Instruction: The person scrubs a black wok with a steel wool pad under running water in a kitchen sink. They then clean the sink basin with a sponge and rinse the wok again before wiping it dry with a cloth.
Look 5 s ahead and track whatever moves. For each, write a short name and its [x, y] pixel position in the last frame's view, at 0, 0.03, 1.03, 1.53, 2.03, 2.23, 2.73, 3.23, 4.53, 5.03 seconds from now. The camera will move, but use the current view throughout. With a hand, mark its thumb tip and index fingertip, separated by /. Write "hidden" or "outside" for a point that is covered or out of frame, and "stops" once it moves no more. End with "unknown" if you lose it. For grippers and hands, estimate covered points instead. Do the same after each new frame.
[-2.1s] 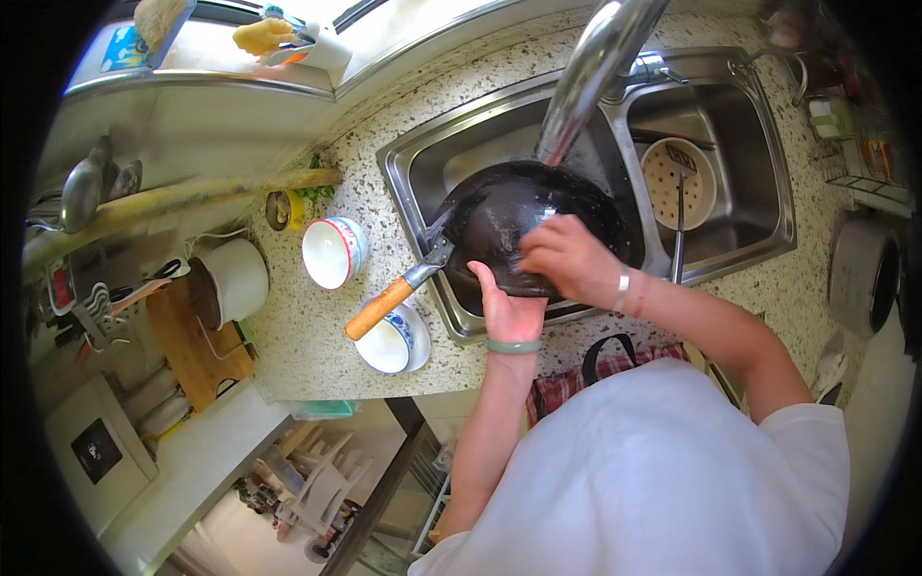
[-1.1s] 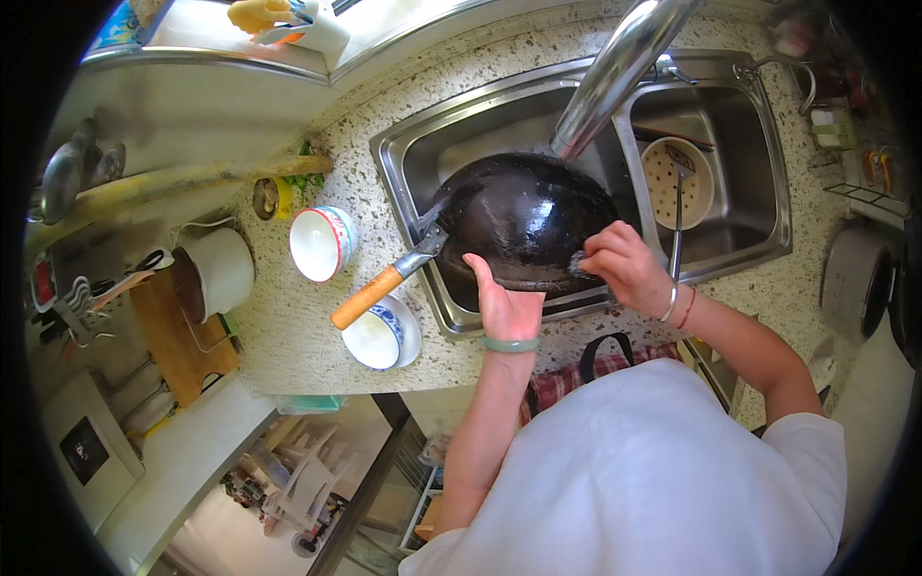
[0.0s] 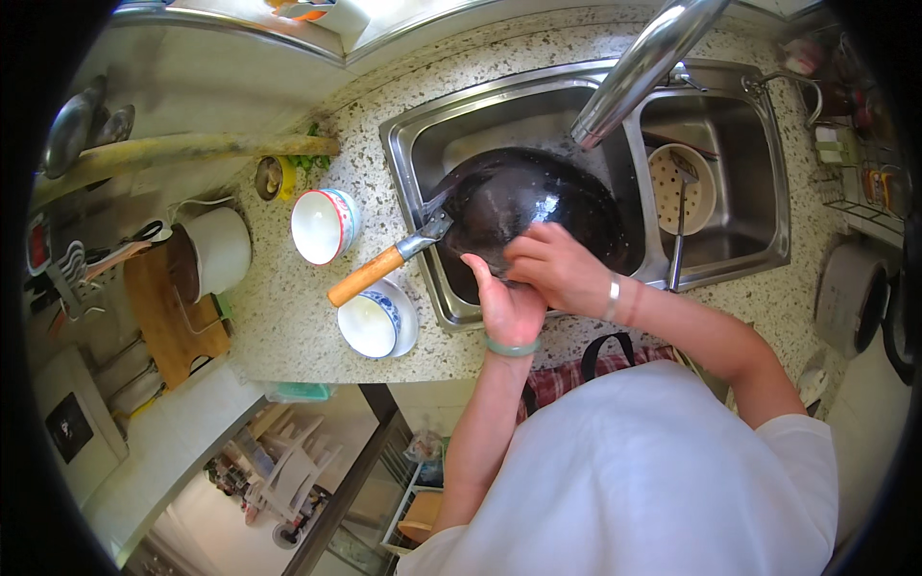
black wok with wooden handle: [530, 217] [530, 218] [524, 218] [525, 215] [527, 217] [522, 220] [518, 220] [525, 217] [545, 203] [542, 200]
steel wool pad: [511, 275] [499, 274] [467, 260] [492, 259] [518, 258] [528, 258] [541, 264] [569, 253] [539, 255] [539, 253]
left hand: [463, 257]/[510, 224] [464, 258]/[510, 226] [466, 262]/[510, 229] [474, 258]/[517, 225] [473, 258]/[518, 224] [470, 262]/[513, 225] [471, 263]/[519, 224] [466, 263]/[522, 222] [487, 226]/[534, 209] [477, 224]/[522, 204]
right hand: [536, 284]/[524, 279] [521, 285]/[510, 280] [480, 264]/[475, 255] [455, 249]/[451, 242] [459, 248]/[457, 244] [529, 270]/[531, 265] [543, 270]/[546, 267] [581, 257]/[580, 254] [546, 268]/[549, 259] [557, 268]/[560, 260]

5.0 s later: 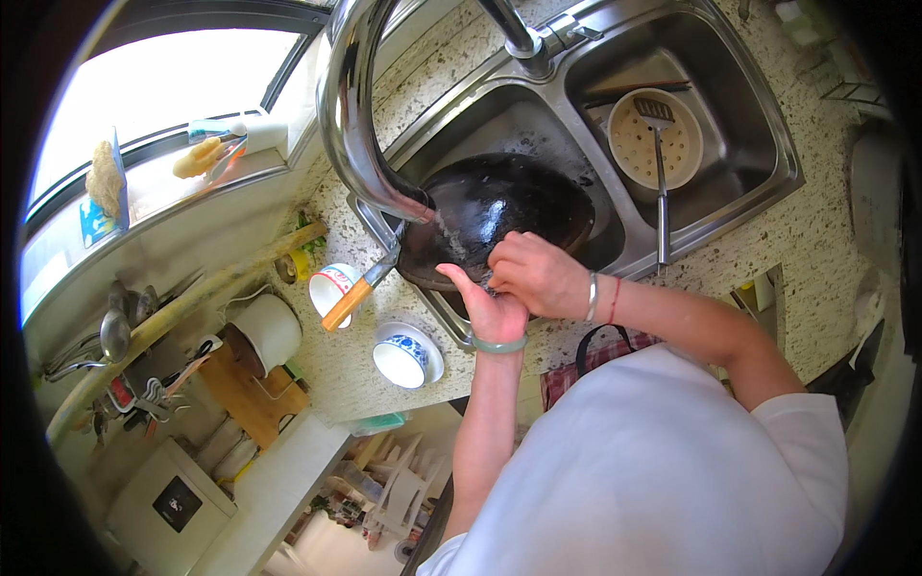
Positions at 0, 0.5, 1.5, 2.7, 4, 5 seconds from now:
black wok with wooden handle: [494, 220] [499, 218] [498, 217] [496, 226] [499, 231] [507, 234]
steel wool pad: [493, 281] [501, 271] [506, 245] [490, 232] [488, 264] [554, 242]
left hand: [438, 267]/[480, 229] [441, 265]/[481, 224] [442, 260]/[481, 220] [451, 267]/[490, 222] [462, 278]/[505, 237] [503, 262]/[535, 236]
right hand: [516, 288]/[514, 281] [524, 280]/[521, 272] [518, 248]/[522, 243] [498, 229]/[500, 228] [497, 269]/[499, 266] [568, 244]/[570, 240]

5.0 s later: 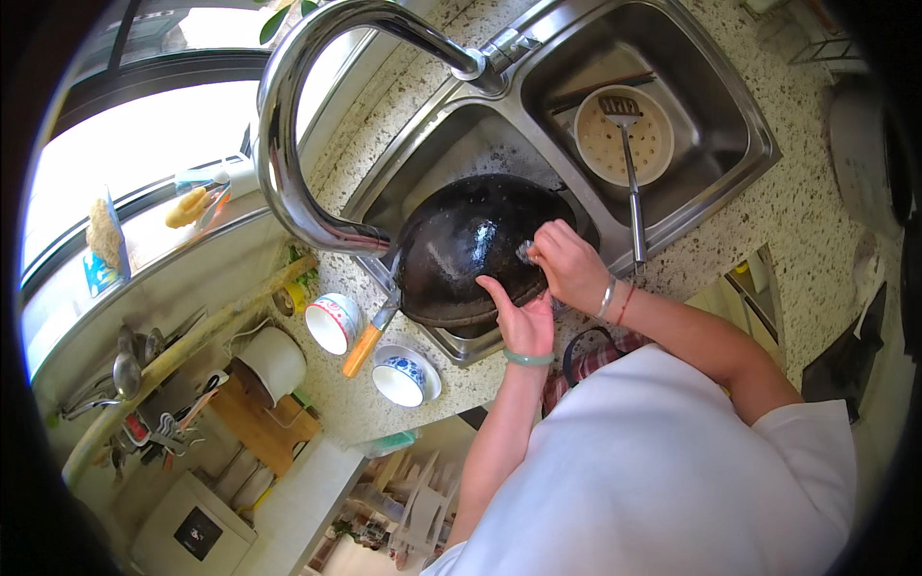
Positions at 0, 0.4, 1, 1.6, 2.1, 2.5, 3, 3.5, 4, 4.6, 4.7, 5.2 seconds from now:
steel wool pad: [527, 252] [546, 251] [564, 201] [525, 183] [511, 199] [495, 181] [488, 182] [491, 188] [477, 225] [477, 235] [467, 197] [469, 201]
left hand: [481, 277]/[511, 248] [483, 279]/[513, 249] [482, 277]/[514, 246] [485, 276]/[515, 246] [484, 282]/[516, 252] [484, 280]/[515, 249] [489, 284]/[526, 254] [491, 285]/[523, 256] [496, 291]/[526, 263] stops
right hand: [542, 252]/[543, 249] [556, 253]/[559, 253] [565, 222]/[565, 217] [514, 194]/[522, 178] [514, 226]/[512, 203] [499, 201]/[493, 181] [491, 186]/[486, 179] [494, 188]/[500, 187] [483, 226]/[489, 226] [483, 234]/[488, 232] [471, 200]/[475, 200] [472, 196]/[478, 196]

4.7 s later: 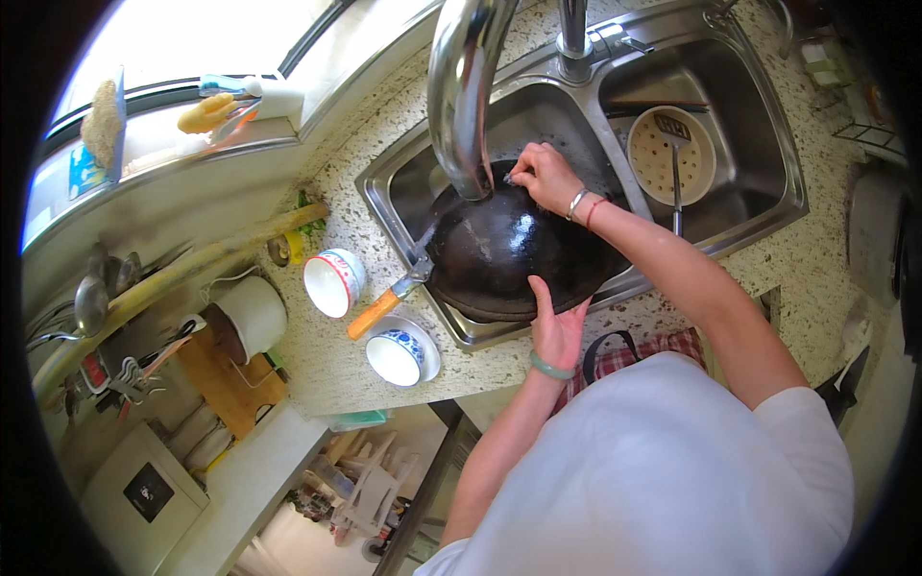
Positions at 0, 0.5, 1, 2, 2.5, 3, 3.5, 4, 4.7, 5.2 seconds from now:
steel wool pad: [513, 179] [515, 183] [540, 194] [523, 167] [516, 157] [539, 169] [589, 199] [554, 193] [495, 195] [460, 198]
right hand: [516, 183]/[520, 184] [520, 179]/[526, 181] [548, 195]/[552, 195] [534, 130]/[536, 129] [523, 156]/[516, 150] [548, 177]/[540, 165] [585, 206]/[591, 193] [564, 215]/[560, 192] [506, 181]/[498, 176] [484, 189]/[476, 185]

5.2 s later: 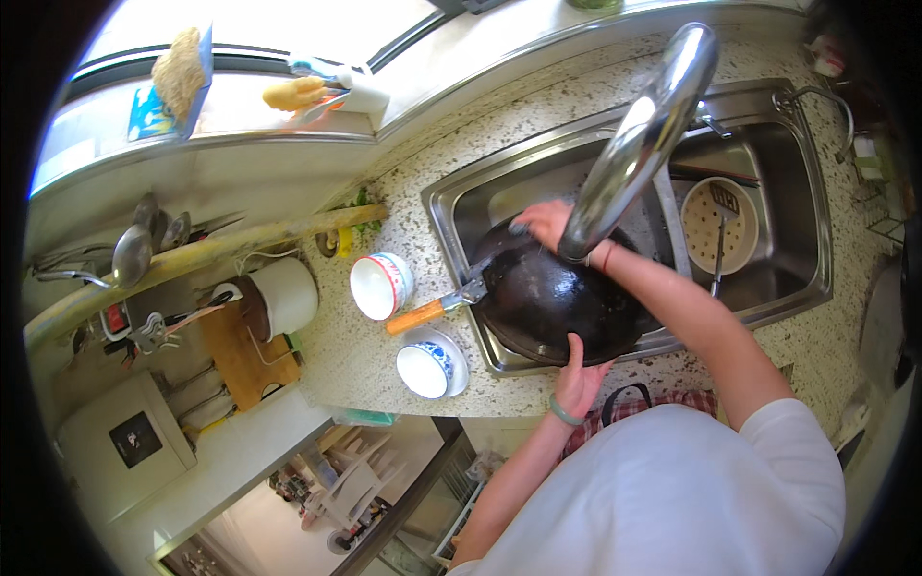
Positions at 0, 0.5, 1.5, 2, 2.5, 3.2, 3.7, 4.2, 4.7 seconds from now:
black wok with wooden handle: [562, 289] [563, 289] [559, 289] [558, 290] [556, 288] [558, 287] [560, 303] [512, 337] [547, 357]
steel wool pad: [519, 228] [575, 199] [505, 225] [525, 219] [494, 252] [562, 227] [606, 206] hidden hidden
left hand: [570, 333]/[600, 320] [512, 327]/[541, 304] unknown
right hand: [543, 224]/[536, 218] [579, 196]/[574, 192] [509, 236]/[506, 228] [527, 228]/[523, 215] [493, 255]/[492, 251] [567, 247]/[559, 231] [603, 213]/[604, 213] [598, 271]/[584, 262] [640, 296]/[599, 299]

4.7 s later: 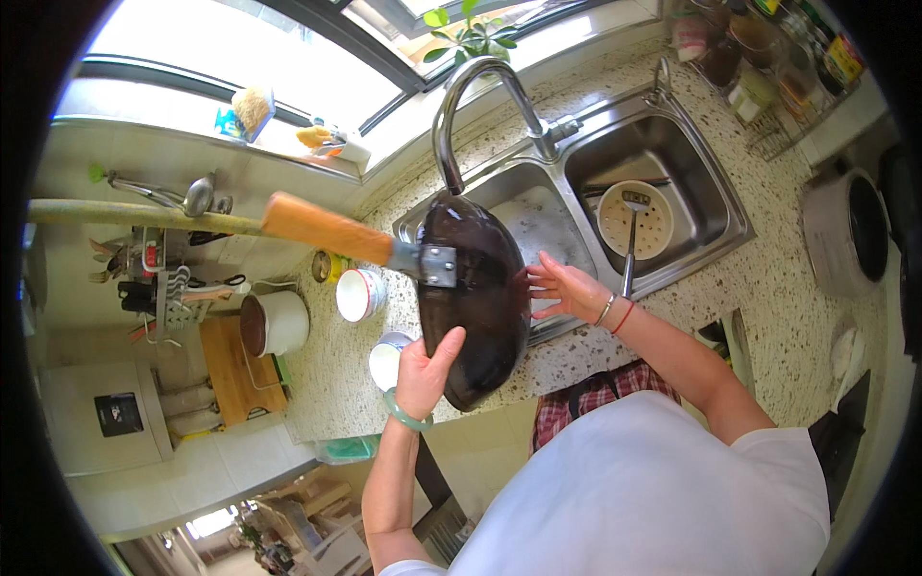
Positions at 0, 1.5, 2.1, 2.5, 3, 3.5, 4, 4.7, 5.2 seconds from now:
black wok with wooden handle: [473, 300] [647, 216] [642, 215] [646, 208] [645, 200] stops
small beige dishcloth: hidden hidden hidden hidden hidden hidden [549, 281] [523, 260] [490, 274]
left hand: [459, 332]/[463, 341] [647, 303]/[659, 281] [653, 295]/[656, 277] [650, 297]/[665, 273] [548, 293]/[552, 283] [521, 301]/[512, 295] [537, 286]/[533, 283] [505, 267]/[516, 268] [492, 263]/[510, 255]
right hand: [544, 253]/[524, 275] [733, 234]/[721, 204] [721, 218]/[721, 207] [721, 202]/[727, 194] [540, 265]/[541, 266] [553, 287]/[550, 278] [562, 282]/[563, 272] [520, 259]/[529, 260] [484, 254]/[495, 257]

